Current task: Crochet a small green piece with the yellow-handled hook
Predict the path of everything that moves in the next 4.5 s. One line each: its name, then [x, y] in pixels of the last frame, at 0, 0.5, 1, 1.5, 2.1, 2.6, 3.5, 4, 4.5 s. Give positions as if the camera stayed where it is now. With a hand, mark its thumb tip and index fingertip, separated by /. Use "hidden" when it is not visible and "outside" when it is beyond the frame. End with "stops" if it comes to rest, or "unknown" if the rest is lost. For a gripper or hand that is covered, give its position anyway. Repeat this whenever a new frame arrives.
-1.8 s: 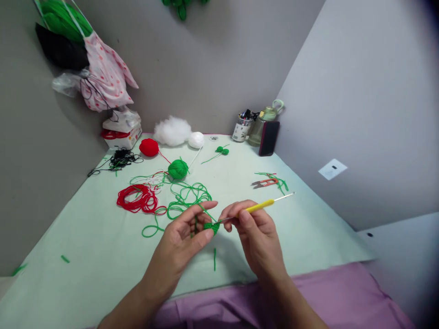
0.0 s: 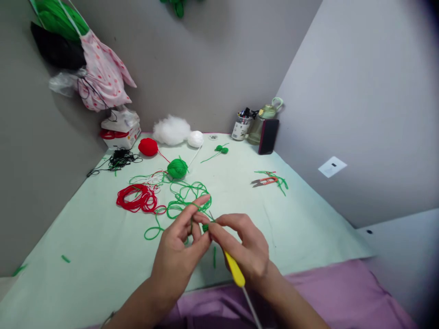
yellow-handled crochet hook: [233, 267] [259, 229] [253, 221] [262, 219] [262, 218] [268, 221] [235, 275] [253, 247] [257, 216]
small green crochet piece: [206, 228] [212, 225] [215, 227] [209, 226] [214, 228] [208, 225] [216, 226] [212, 221] [217, 226]
left hand: [219, 228]/[211, 202] [218, 223]/[216, 200] [217, 222]/[216, 203] [213, 223]/[213, 205] [215, 221]/[213, 201] [214, 219]/[215, 203] [221, 226]/[216, 204] [220, 220]/[216, 200] [218, 221]/[218, 206]
right hand: [220, 235]/[205, 232] [228, 222]/[217, 222] [232, 216]/[221, 220] [237, 219]/[224, 223] [240, 218]/[228, 223] [237, 220]/[227, 221] [223, 238]/[208, 234] [224, 228]/[213, 222] [233, 213]/[224, 217]

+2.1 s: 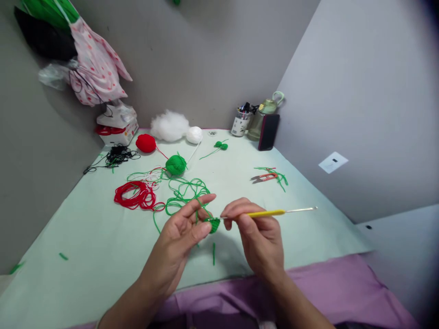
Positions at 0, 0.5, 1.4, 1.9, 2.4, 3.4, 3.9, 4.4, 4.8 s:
yellow-handled crochet hook: [264, 214] [270, 217] [235, 274] [254, 244] [258, 212] [262, 212] [269, 210] [259, 204] [253, 252]
right hand: [240, 214]/[227, 219] [237, 216]/[226, 218] [223, 235]/[207, 231] [224, 225]/[212, 218] [233, 209]/[223, 213] [239, 213]/[226, 218] [243, 211]/[231, 213] [241, 207]/[229, 215] [226, 233]/[214, 228]

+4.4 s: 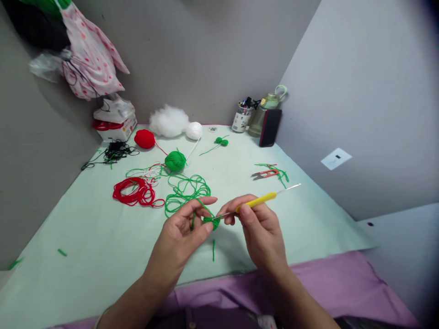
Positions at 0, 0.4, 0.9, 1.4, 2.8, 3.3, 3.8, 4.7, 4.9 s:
yellow-handled crochet hook: [259, 201] [252, 252] [266, 212] [261, 201] [261, 217] [269, 211] [263, 204] [260, 219] [262, 218]
left hand: [214, 220]/[214, 201] [218, 220]/[207, 195] [215, 216]/[212, 198] [215, 219]/[214, 202] [216, 218]/[214, 199] [215, 213]/[214, 196] [212, 220]/[214, 203] [217, 218]/[218, 197] [211, 218]/[211, 198]
right hand: [240, 204]/[228, 213] [224, 232]/[212, 226] [242, 210]/[229, 214] [244, 202]/[232, 210] [236, 214]/[223, 216] [240, 211]/[228, 213] [239, 207]/[227, 215] [233, 216]/[221, 216] [235, 215]/[223, 216]

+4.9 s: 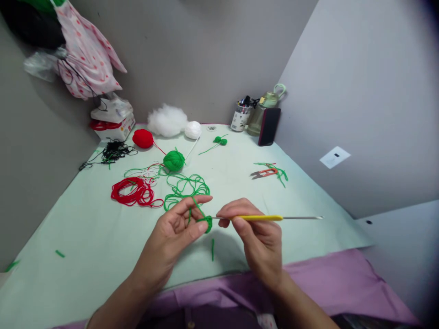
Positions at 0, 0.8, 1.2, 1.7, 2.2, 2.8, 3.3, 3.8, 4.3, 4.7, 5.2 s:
yellow-handled crochet hook: [261, 218] [266, 211] [255, 201] [248, 261] [257, 218] [255, 217] [249, 201] [253, 201] [267, 223] [269, 215] [249, 256]
small green crochet piece: [207, 224] [204, 216] [212, 223] [205, 220] [213, 224] [212, 221] [206, 231] [217, 225] [209, 220] [206, 220] [210, 229]
left hand: [210, 218]/[209, 198] [214, 213]/[213, 197] [211, 217]/[214, 203] [217, 221]/[212, 200] [216, 218]/[215, 199] [216, 217]/[214, 197] [212, 225]/[219, 202] [216, 221]/[216, 204] [216, 222]/[213, 201] [210, 215]/[213, 197] [212, 212]/[215, 196]
right hand: [234, 215]/[222, 216] [235, 211]/[222, 211] [238, 204]/[226, 211] [220, 232]/[204, 229] [231, 215]/[218, 216] [229, 214]/[218, 214] [239, 201]/[231, 211] [239, 203]/[230, 211] [235, 221]/[221, 223] [241, 214]/[228, 215] [225, 226]/[214, 219]

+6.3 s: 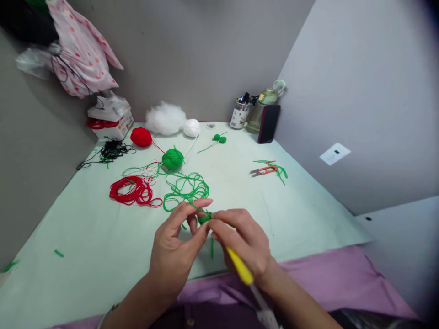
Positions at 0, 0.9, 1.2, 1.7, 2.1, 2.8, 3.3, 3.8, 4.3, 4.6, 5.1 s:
yellow-handled crochet hook: [239, 265] [259, 209] [233, 261] [253, 204] [258, 218] [255, 216] [250, 209] [258, 215] [266, 220] [255, 217] [249, 211]
left hand: [214, 220]/[209, 202] [214, 217]/[213, 198] [213, 213]/[210, 193] [211, 217]/[212, 201] [209, 219]/[209, 202] [214, 215]/[210, 196] [213, 215]/[212, 201] [210, 218]/[210, 202] [209, 212]/[210, 197] [215, 215]/[210, 196] [213, 216]/[212, 201]
right hand: [218, 232]/[202, 227] [234, 210]/[223, 213] [217, 227]/[205, 220] [230, 206]/[220, 211] [230, 217]/[216, 220] [223, 215]/[211, 213] [228, 208]/[217, 211] [230, 214]/[216, 217] [234, 216]/[221, 214] [224, 217]/[211, 213] [229, 209]/[218, 212]

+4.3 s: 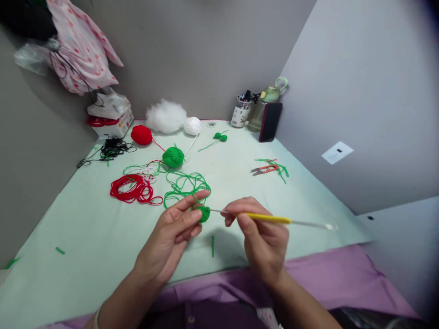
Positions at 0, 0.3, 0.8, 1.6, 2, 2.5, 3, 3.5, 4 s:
yellow-handled crochet hook: [268, 218] [257, 216] [251, 209] [244, 238] [257, 199] [262, 224] [238, 262] [261, 218] [255, 209]
small green crochet piece: [203, 214] [210, 217] [213, 220] [208, 222] [211, 222] [206, 219] [212, 217] [210, 219] [214, 221]
left hand: [210, 210]/[210, 195] [216, 213]/[211, 194] [214, 215]/[213, 199] [216, 221]/[211, 201] [214, 217]/[211, 199] [211, 220]/[209, 202] [217, 219]/[211, 197] [215, 214]/[210, 194] [215, 214]/[215, 197]
right hand: [236, 214]/[222, 213] [225, 216]/[212, 212] [230, 207]/[219, 210] [223, 223]/[210, 221] [240, 201]/[228, 210] [232, 221]/[219, 222] [219, 231]/[204, 225] [223, 217]/[210, 214] [231, 206]/[218, 209]

